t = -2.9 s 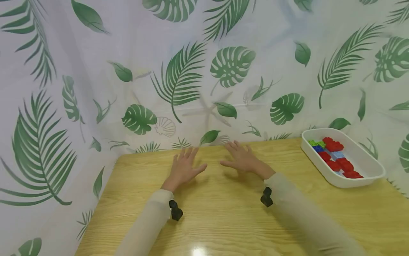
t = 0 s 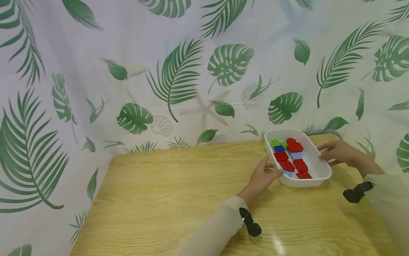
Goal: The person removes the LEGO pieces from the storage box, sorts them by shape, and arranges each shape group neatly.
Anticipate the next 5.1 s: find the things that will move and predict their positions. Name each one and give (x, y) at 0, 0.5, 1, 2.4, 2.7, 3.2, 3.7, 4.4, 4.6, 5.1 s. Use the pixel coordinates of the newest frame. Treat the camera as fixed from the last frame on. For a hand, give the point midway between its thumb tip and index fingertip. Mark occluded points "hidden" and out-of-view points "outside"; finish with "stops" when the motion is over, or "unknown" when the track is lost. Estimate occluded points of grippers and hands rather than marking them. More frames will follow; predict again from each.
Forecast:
white plastic storage box: (297, 157) (275, 160) (256, 161) (238, 162) stops
red square LEGO brick: (288, 166) (288, 166) (288, 166) (288, 166) (288, 166) (288, 166) (288, 166) (288, 166) (288, 166) (234, 165)
left hand: (276, 160) (256, 155) (237, 156) (221, 157) (220, 156) (220, 153) (232, 154) (237, 163) (237, 165) (237, 167)
right hand: (315, 152) (293, 152) (275, 152) (259, 153) stops

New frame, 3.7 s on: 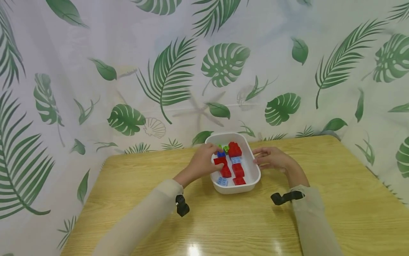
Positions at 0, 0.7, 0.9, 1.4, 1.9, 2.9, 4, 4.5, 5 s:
red square LEGO brick: (226, 172) (226, 172) (226, 172) (226, 170) (226, 170) (227, 168) (208, 151) (189, 155) (188, 158)
left hand: (227, 156) (232, 166) (232, 167) (232, 169) (233, 169) (235, 168) (218, 150) (200, 153) (199, 155)

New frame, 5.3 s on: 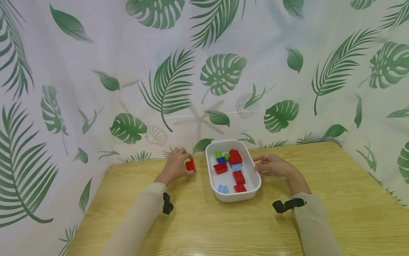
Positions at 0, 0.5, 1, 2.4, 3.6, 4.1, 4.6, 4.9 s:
left hand: (201, 163) (201, 164) (201, 165) (224, 158) (242, 171) stops

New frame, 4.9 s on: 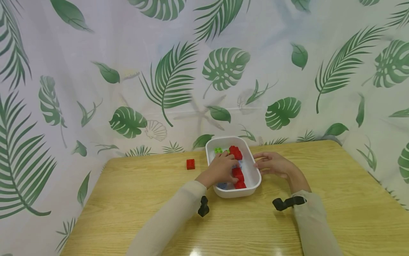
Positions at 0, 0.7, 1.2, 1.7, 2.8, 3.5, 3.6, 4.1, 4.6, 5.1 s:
red square LEGO brick: (238, 174) (237, 173) (236, 173) (236, 173) (232, 163) (205, 146) (201, 146) (187, 156) (181, 165) (180, 166)
left hand: (242, 170) (242, 171) (242, 171) (242, 171) (238, 160) (213, 145) (209, 145) (197, 154) (191, 162) (189, 164)

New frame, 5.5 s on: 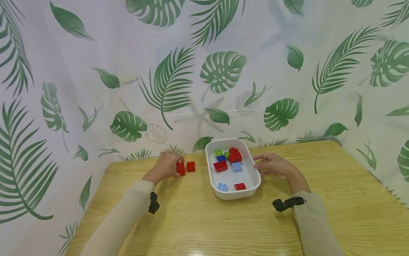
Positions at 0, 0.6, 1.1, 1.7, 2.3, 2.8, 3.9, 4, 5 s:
left hand: (190, 166) (190, 166) (191, 165) (192, 165) (195, 159) (214, 149) (240, 152) (240, 153) (241, 158)

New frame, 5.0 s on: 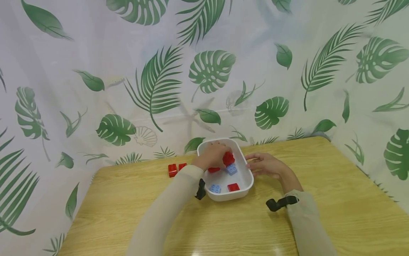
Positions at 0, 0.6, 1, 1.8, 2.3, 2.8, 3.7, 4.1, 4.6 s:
red square LEGO brick: (228, 160) (228, 163) (227, 164) (227, 164) (220, 154) (193, 151) (159, 169) (160, 170) (163, 169)
left hand: (233, 158) (234, 161) (233, 163) (233, 162) (227, 153) (202, 151) (172, 167) (173, 168) (176, 168)

